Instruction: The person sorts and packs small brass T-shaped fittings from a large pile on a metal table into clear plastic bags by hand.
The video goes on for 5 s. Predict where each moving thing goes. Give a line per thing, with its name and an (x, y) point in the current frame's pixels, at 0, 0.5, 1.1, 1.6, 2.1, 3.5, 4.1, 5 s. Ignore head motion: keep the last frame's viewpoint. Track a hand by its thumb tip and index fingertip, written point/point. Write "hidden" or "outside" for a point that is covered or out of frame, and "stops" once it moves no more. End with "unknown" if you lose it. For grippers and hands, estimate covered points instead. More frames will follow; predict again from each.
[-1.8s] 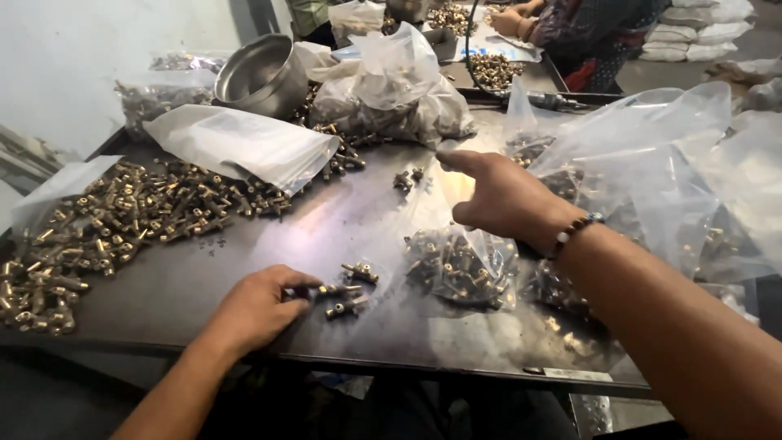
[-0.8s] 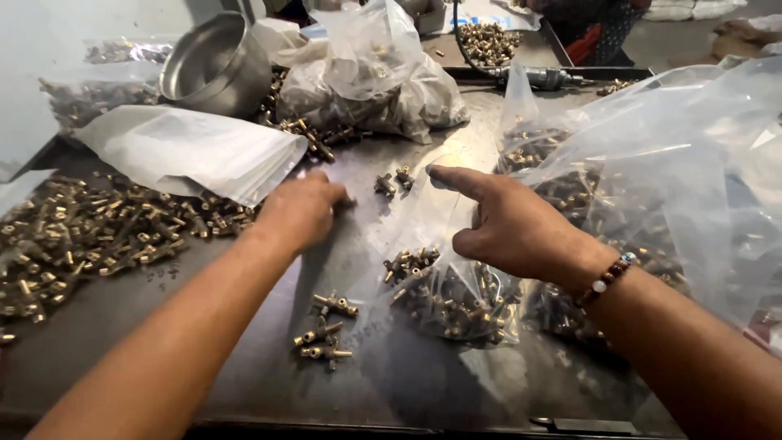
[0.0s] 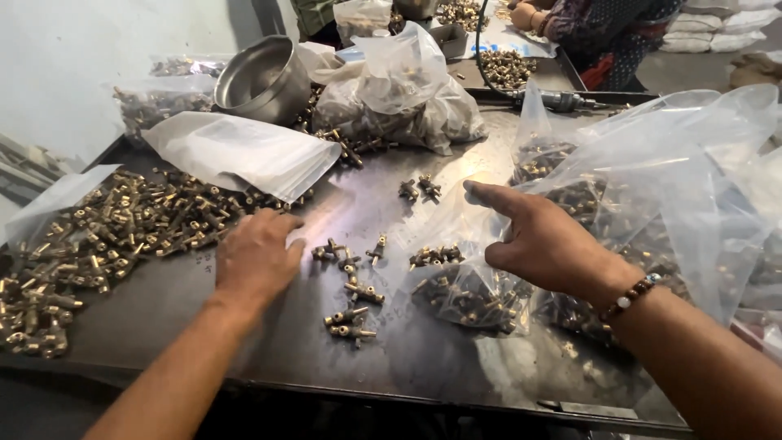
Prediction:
clear plastic bag filled with brass fittings: (470, 279) (463, 278) (463, 283) (453, 285) (469, 283) (461, 262) (450, 275) (448, 270)
handful of brass fittings: (352, 306) (352, 304) (358, 302) (337, 251) (438, 252) hidden hidden hidden
handful of brass fittings: (420, 189) (420, 189) (420, 189) (420, 189) (420, 189) (393, 225) (369, 249) (370, 286)
left hand: (305, 247)/(300, 226) (375, 243)/(364, 226) (375, 341)/(374, 285) (356, 256)/(355, 252) (466, 256)/(456, 229) (412, 219)/(411, 207) (278, 239)/(272, 224) (391, 303)/(390, 269)
right hand: (492, 252)/(468, 176) (499, 253)/(481, 185) (500, 264)/(473, 190) (487, 274)/(468, 187) (505, 261)/(486, 183) (513, 335)/(513, 280) (478, 265)/(469, 204) (508, 304)/(487, 223)

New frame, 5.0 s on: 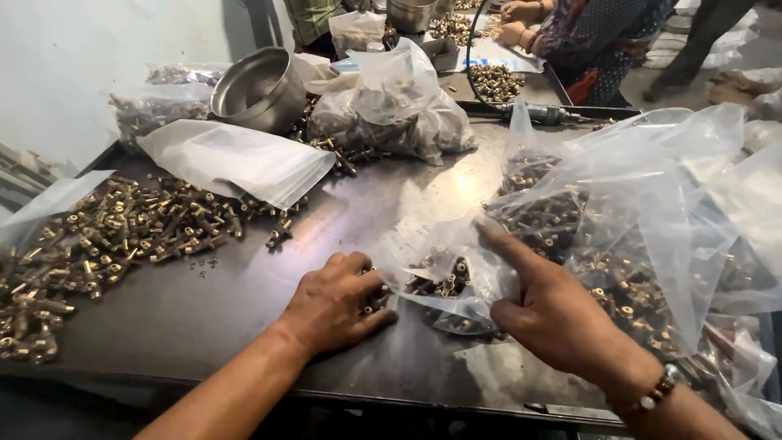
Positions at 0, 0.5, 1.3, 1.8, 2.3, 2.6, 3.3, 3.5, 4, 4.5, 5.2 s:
clear plastic bag filled with brass fittings: (446, 279) (453, 291) (475, 295) (451, 282) (442, 281) (449, 282) (447, 291) (446, 292) (446, 288) (476, 299) (457, 279)
handful of brass fittings: (370, 293) (366, 292) (460, 238) hidden hidden hidden hidden hidden hidden hidden hidden
handful of brass fittings: hidden hidden hidden hidden (249, 229) (298, 281) (323, 301) (352, 299) (343, 244) (469, 222) hidden
left hand: (390, 311)/(390, 278) (379, 305)/(372, 283) (470, 228)/(463, 183) (315, 239)/(295, 230) (276, 236)/(245, 220) (262, 273)/(253, 240) (336, 335)/(314, 247) (376, 330)/(372, 263) (369, 254)/(358, 242) (483, 217)/(462, 186) (379, 257)/(361, 248)
right hand: (503, 311)/(483, 234) (490, 297)/(443, 224) (481, 255)/(456, 206) (436, 236)/(421, 177) (452, 245)/(435, 185) (469, 251)/(453, 190) (478, 270)/(467, 207) (484, 275)/(468, 215) (474, 269)/(456, 205) (478, 264)/(459, 221) (513, 268)/(522, 193)

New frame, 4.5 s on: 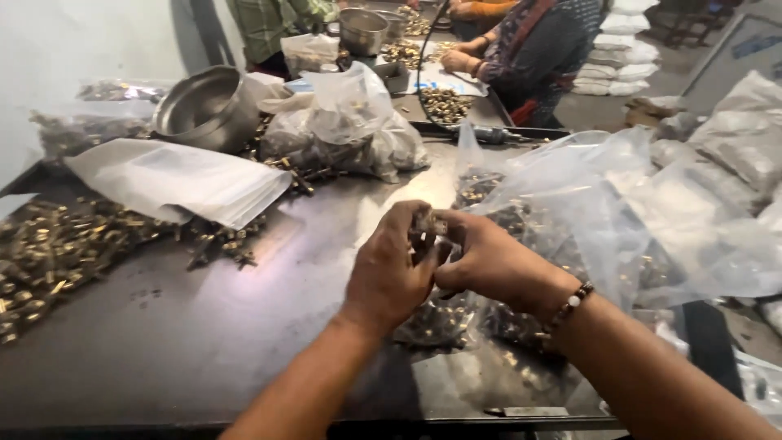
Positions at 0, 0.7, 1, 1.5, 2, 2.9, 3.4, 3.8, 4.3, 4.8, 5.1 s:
clear plastic bag filled with brass fittings: (434, 312) (416, 293) (411, 291) (412, 295) (412, 297) (415, 293) (415, 294) (413, 293) (409, 300) (413, 300) (426, 309)
handful of brass fittings: hidden hidden (211, 239) (260, 290) (294, 315) (294, 315) (301, 312) (309, 312) (329, 310) (324, 256) (449, 249)
brass T-shaped fitting: hidden hidden hidden hidden (246, 297) (242, 275) (215, 286) stops
left hand: (437, 232)/(416, 203) (336, 277)/(318, 269) (243, 254)/(205, 222) (268, 288)/(259, 251) (238, 343)/(221, 326) (253, 302)/(246, 286) (263, 303)/(263, 269) (345, 338)/(309, 268) (349, 318)/(332, 299) (340, 206)/(337, 210) (466, 239)/(447, 204)
right hand: (435, 278)/(415, 236) (468, 280)/(473, 208) (438, 339)/(445, 277) (438, 337)/(439, 280) (435, 337)/(439, 276) (435, 334)/(439, 276) (437, 335)/(442, 273) (432, 336)/(438, 275) (453, 314)/(449, 249) (454, 314)/(445, 234) (453, 307)/(437, 232)

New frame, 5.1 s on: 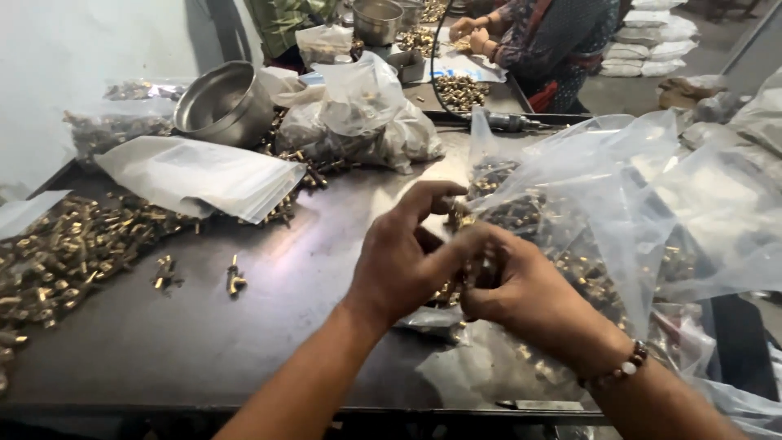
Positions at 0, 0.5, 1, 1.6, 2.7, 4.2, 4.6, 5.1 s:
clear plastic bag filled with brass fittings: (437, 299) (432, 288) (439, 289) (439, 286) (473, 207) (436, 177) stops
clear plastic bag: hidden hidden hidden hidden hidden (190, 166) (192, 167) (307, 129)
left hand: (476, 229)/(458, 193) (406, 294)/(390, 281) (360, 277)/(365, 259) (434, 269)/(419, 227) (461, 167)/(456, 182) (276, 330)/(269, 314) (253, 273)/(243, 234) (242, 171)/(233, 160)
right hand: (465, 298)/(450, 222) (477, 298)/(467, 226) (507, 327)/(499, 257) (492, 326)/(495, 224) (471, 75)/(450, 80) (268, 165)/(250, 147) (261, 156)/(267, 154) (339, 105)/(345, 91)

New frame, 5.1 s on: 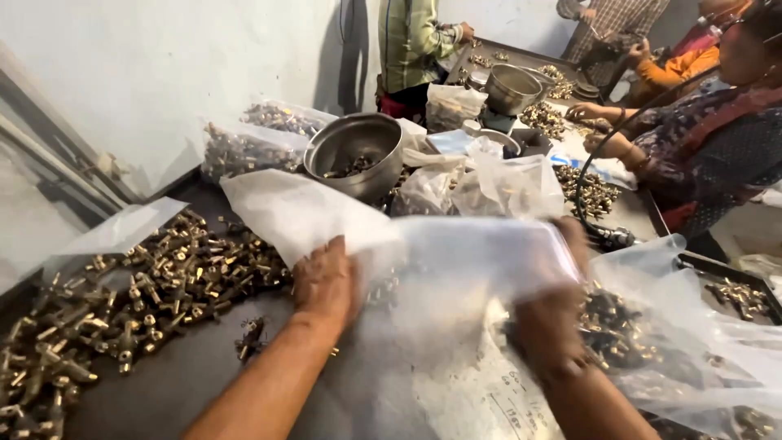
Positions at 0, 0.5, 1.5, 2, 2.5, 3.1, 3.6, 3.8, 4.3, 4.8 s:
clear plastic bag: (470, 269) outside outside outside outside outside outside outside outside outside
handful of brass fittings: hidden hidden hidden hidden hidden hidden hidden outside (147, 438) outside
left hand: (358, 270)/(350, 253) outside/(570, 435) outside outside outside outside (349, 433)/(318, 385) (102, 384)/(19, 338) outside/(146, 404) outside
right hand: (509, 245)/(520, 231) (619, 428)/(614, 419) outside outside outside outside outside outside outside outside

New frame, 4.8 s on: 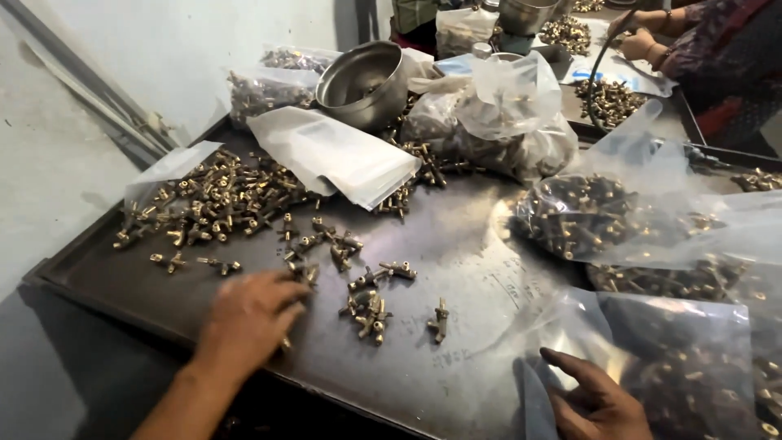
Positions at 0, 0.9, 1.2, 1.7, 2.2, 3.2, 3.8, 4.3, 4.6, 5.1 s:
clear plastic bag: (635, 364) (640, 384) (635, 384) (643, 386) (622, 390) (624, 384) (624, 380) (616, 364) (651, 318) (573, 362)
handful of brass fittings: (373, 312) (373, 312) (373, 312) (445, 361) (473, 327) (521, 372) (528, 379) (577, 374) hidden hidden
left hand: (301, 311)/(303, 291) (376, 306)/(378, 277) (394, 320)/(396, 296) (453, 412)/(469, 358) (504, 340)/(496, 331) (520, 356)/(514, 333) (514, 392)/(483, 381) (543, 343)/(519, 349) (548, 301)/(536, 325) (316, 271)/(301, 227)
right hand: (549, 394)/(552, 357) (550, 402)/(551, 364) (547, 402)/(548, 364) (553, 408)/(553, 362) (515, 414)/(531, 338) (518, 401)/(554, 330) (525, 411)/(555, 334) (589, 412)/(614, 327) (698, 358)/(741, 234) (595, 398)/(593, 347)

